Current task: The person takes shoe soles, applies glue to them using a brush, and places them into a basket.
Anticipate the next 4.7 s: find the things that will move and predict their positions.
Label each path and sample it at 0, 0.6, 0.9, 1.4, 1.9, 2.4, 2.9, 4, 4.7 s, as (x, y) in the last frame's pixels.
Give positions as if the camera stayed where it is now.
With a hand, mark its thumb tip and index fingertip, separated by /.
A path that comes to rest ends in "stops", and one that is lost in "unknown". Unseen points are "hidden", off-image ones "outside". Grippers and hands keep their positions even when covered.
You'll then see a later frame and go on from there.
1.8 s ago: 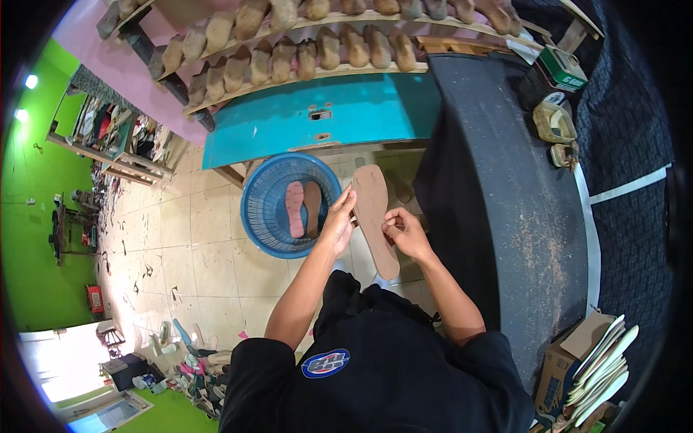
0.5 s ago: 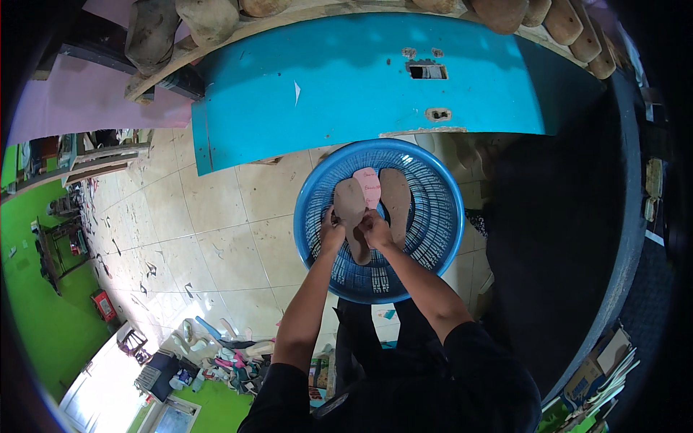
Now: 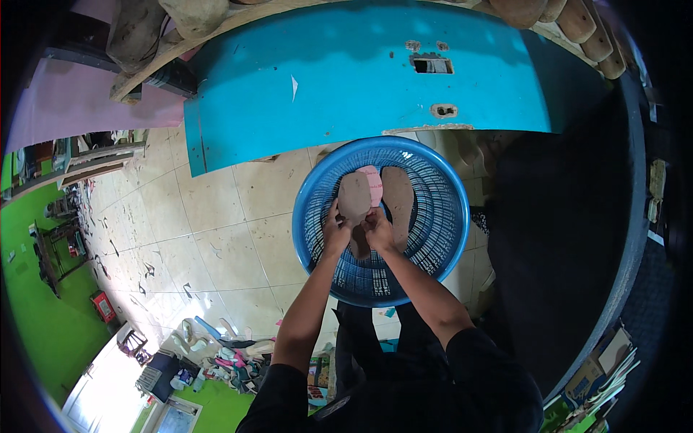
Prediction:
brown shoe sole: (356, 214) (366, 209) (361, 209) (356, 211) (353, 212) (342, 214) (342, 214) hidden hidden
left hand: (348, 219)/(332, 199) (359, 220)/(347, 198) (356, 219)/(342, 201) (352, 218)/(337, 204) (345, 220)/(334, 208) (342, 218)/(324, 206) (428, 220)/(431, 200) (623, 354)/(626, 352) (623, 367)/(630, 361)
right hand: (362, 222)/(365, 213) (376, 221)/(383, 206) (368, 222)/(376, 207) (361, 224)/(367, 210) (357, 220)/(364, 208) (359, 225)/(369, 212) (461, 275)/(458, 269) (598, 392)/(600, 394) (599, 393)/(604, 394)

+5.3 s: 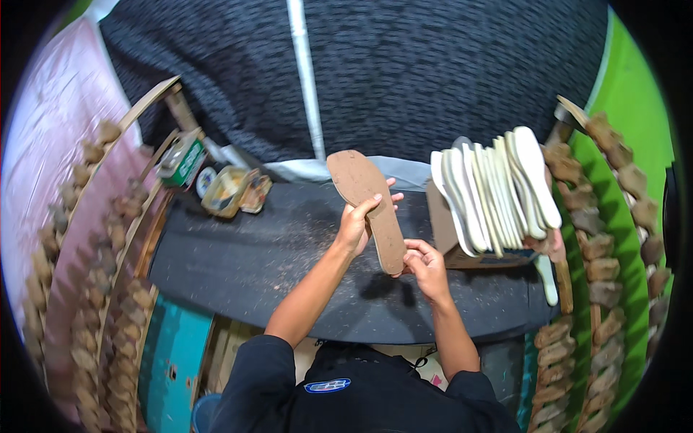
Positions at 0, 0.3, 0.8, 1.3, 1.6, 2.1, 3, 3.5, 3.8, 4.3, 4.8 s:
brown shoe sole: (375, 208) (285, 235) (215, 237) (224, 229) (224, 222) (229, 221) (234, 220) (229, 225) (226, 226) (218, 222) (215, 221)
dark glue brush: (259, 191) (259, 191) (262, 184) (262, 177) (265, 178) (260, 190) (215, 179) (208, 200) (207, 212) (209, 239) (211, 257)
left hand: (378, 193)/(384, 177) (276, 220)/(290, 208) (208, 226)/(215, 212) (214, 209)/(232, 207) (205, 202)/(234, 197) (207, 204)/(239, 199) (217, 205)/(243, 198) (212, 204)/(236, 198) (208, 204)/(231, 197) (193, 199)/(223, 193) (186, 201)/(208, 188)
right hand: (405, 254)/(399, 244) (322, 268)/(314, 261) (285, 206)/(270, 185) (279, 188)/(268, 178) (273, 182)/(270, 175) (270, 195)/(259, 189) (227, 185)/(224, 177) (219, 209)/(212, 198) (217, 221)/(210, 213) (222, 253)/(209, 240) (225, 270)/(210, 257)

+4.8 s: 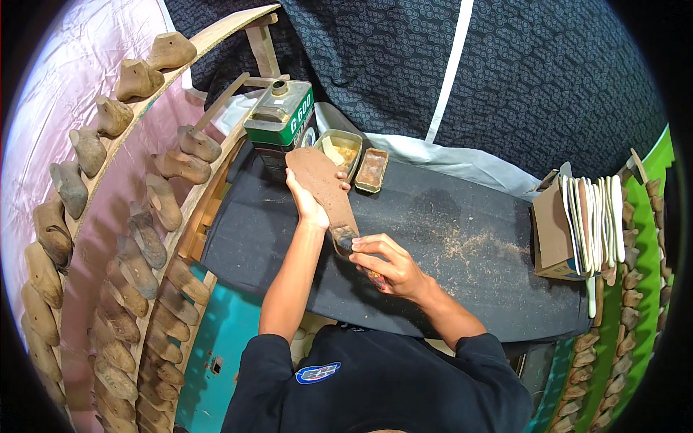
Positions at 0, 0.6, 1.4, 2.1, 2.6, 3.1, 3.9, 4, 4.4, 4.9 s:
brown shoe sole: (328, 199) (314, 199) (344, 215) (332, 196) (318, 185) (353, 207) (333, 198) (330, 194) (321, 183) (332, 208)
dark glue brush: (358, 257) (371, 253) (370, 185) (362, 238) (369, 259) (397, 177) (373, 232) (374, 236) (367, 259) (389, 170)
left hand: (286, 167)/(320, 154) (269, 173)/(303, 157) (317, 184)/(351, 178) (290, 168)/(328, 154) (269, 162)/(305, 142) (321, 173)/(360, 170) (296, 163)/(336, 154) (292, 160)/(332, 149) (280, 154)/(317, 139) (292, 176)/(330, 168)
right hand: (363, 271)/(353, 256) (379, 260)/(370, 252) (375, 199)/(367, 187) (371, 253)/(361, 239) (375, 269)/(370, 260) (397, 185)/(396, 173) (373, 242)/(371, 230) (373, 248)/(372, 237) (375, 271)/(372, 261) (390, 180)/(388, 166)

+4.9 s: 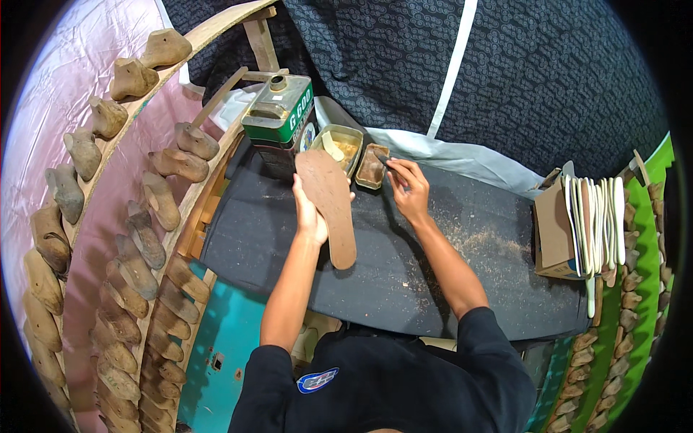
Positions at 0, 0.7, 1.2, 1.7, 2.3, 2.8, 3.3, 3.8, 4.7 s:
brown shoe sole: (332, 207) (357, 219) (349, 253) (357, 355) (320, 421) (307, 415) (305, 394) stops
dark glue brush: (391, 168) (379, 159) (377, 163) (377, 163) (377, 163) hidden hidden hidden hidden
left hand: (292, 175)/(331, 166) (327, 184)/(364, 182) (306, 230)/(341, 216) (316, 353)/(322, 341) (300, 426)/(301, 420) (294, 414)/(293, 412) (300, 398)/(296, 395) (308, 399)/(303, 398) (307, 398)/(305, 401)
right hand: (392, 178)/(390, 165) (378, 185)/(379, 161) (365, 259)/(358, 249) (365, 354)/(360, 345) (326, 421)/(322, 409) (312, 418)/(309, 407) (311, 396)/(307, 389) (313, 394)/(309, 385) (311, 395)/(312, 390)

